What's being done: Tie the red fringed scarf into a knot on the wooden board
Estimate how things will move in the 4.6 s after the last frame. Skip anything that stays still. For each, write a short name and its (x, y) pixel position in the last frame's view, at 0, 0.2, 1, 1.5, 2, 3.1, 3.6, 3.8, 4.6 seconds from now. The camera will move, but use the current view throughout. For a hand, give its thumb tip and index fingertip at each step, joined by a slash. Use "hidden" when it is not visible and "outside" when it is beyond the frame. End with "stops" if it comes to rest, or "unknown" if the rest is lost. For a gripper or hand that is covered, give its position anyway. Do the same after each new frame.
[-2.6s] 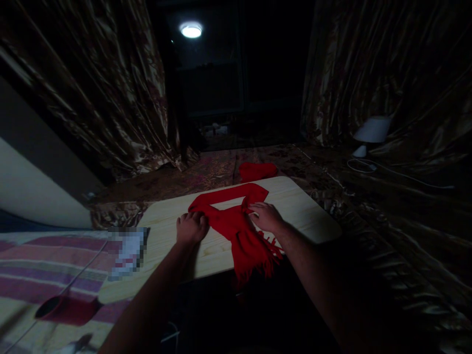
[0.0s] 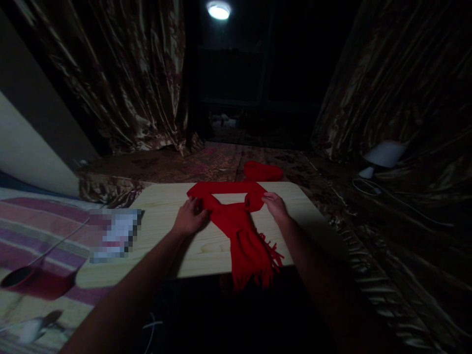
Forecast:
left hand: (207, 209)/(199, 197) (209, 213)/(204, 203) (209, 213)/(204, 203) (210, 211)/(204, 203) (210, 211)/(205, 204) (210, 211)/(205, 204) (209, 212)/(205, 204) (209, 212)/(205, 204) (224, 217)/(224, 215)
right hand: (262, 197)/(262, 194) (259, 204)/(258, 201) (259, 206)/(257, 205) (259, 206)/(257, 207) (260, 206)/(257, 207) (261, 207)/(258, 208) (260, 206)/(257, 207) (260, 206)/(258, 207) (245, 206)/(243, 205)

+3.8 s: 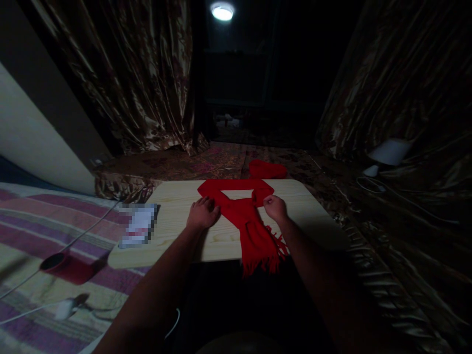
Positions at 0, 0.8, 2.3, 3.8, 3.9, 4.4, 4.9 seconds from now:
left hand: (218, 206)/(213, 200) (232, 210)/(233, 209) (238, 216)/(240, 219) (237, 216)/(239, 216) (235, 215)/(237, 214) (222, 208)/(220, 202) (231, 211)/(230, 194)
right hand: (266, 201)/(263, 203) (252, 201)/(250, 200) (244, 196)/(240, 192) (244, 197)/(239, 193) (245, 194)/(241, 190) (230, 206)/(231, 202) (229, 207)/(232, 204)

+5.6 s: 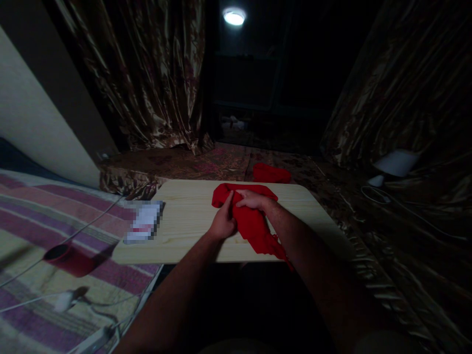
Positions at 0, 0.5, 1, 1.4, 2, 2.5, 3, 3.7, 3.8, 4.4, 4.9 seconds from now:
red fringed scarf: (249, 216) (249, 211) (246, 204) (245, 209) (263, 212) (262, 213) (259, 207) (267, 210) (267, 209) (263, 196) (254, 193)
left hand: (236, 220)/(232, 191) (235, 209)/(232, 203) (223, 212)/(226, 208) (224, 204)/(225, 198) (236, 220)/(243, 214) (235, 221)/(243, 219) (243, 221)/(245, 216) (232, 210)/(231, 217) (230, 211)/(229, 214) (244, 222)/(243, 212) (230, 220)/(228, 220)
right hand: (235, 207)/(230, 200) (246, 191)/(245, 188) (230, 231)/(228, 212) (237, 220)/(235, 213) (315, 170)/(315, 172) (291, 212)/(289, 210) (246, 223)/(253, 227) (306, 175)/(315, 174) (314, 173)/(322, 169) (286, 213)/(289, 206) (290, 221)/(287, 218)

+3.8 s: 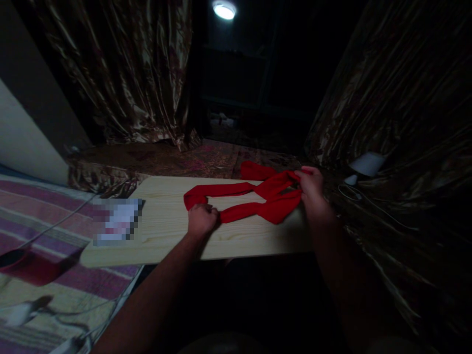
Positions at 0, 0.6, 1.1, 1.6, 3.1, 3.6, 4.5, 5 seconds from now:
red fringed scarf: (252, 206) (249, 193) (240, 191) (236, 191) (230, 192) (216, 180) (219, 198) (224, 194)
left hand: (215, 208)/(214, 212) (229, 219)/(228, 209) (215, 217)/(214, 217) (190, 196)/(183, 186) (193, 193)/(189, 194) (173, 189)/(177, 187) (196, 192)/(195, 191) (194, 192)/(191, 189)
right hand: (296, 171)/(304, 167) (270, 209)/(273, 203) (274, 217)/(271, 214) (242, 211)/(241, 210) (209, 205)/(213, 200) (256, 184)/(262, 184) (241, 206)/(239, 195) (268, 177)/(264, 176)

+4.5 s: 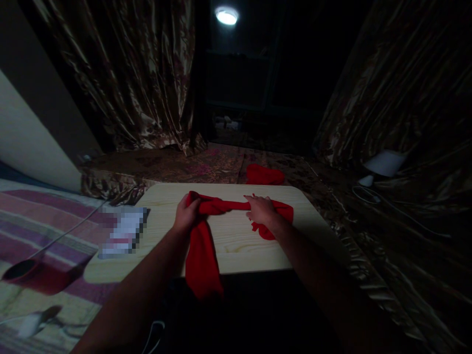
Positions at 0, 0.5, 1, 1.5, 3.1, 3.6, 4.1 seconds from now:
red fringed scarf: (225, 206) (230, 201) (252, 194) (243, 177) (225, 203) (220, 208) (230, 209)
left hand: (200, 199)/(200, 198) (198, 200)/(196, 196) (252, 204)/(249, 189) (220, 182)/(222, 182) unknown
right hand: (248, 213)/(246, 202) (276, 182)/(271, 180) (262, 182)/(256, 180) (283, 185)/(276, 177) (291, 218)/(286, 218) (292, 206)/(294, 201) (302, 207)/(299, 208)

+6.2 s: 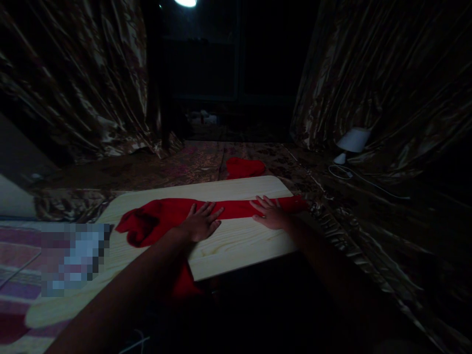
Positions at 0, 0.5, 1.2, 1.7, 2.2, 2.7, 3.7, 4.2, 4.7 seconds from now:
red fringed scarf: (199, 207) (199, 213) (199, 213) (202, 221) (197, 198) (201, 207) (200, 204) (204, 183) (202, 201)
left hand: (221, 223)/(223, 210) (187, 203)/(188, 196) (190, 203)/(185, 208) (185, 215)/(185, 216) (176, 184)/(175, 187) unknown
right hand: (253, 217)/(250, 202) (253, 203)/(251, 198) (256, 215)/(255, 212) (259, 222)/(261, 220) (255, 202)/(248, 201) (262, 219)/(253, 217) (227, 200)/(229, 195) (233, 185)/(234, 180) (251, 186)/(251, 187)

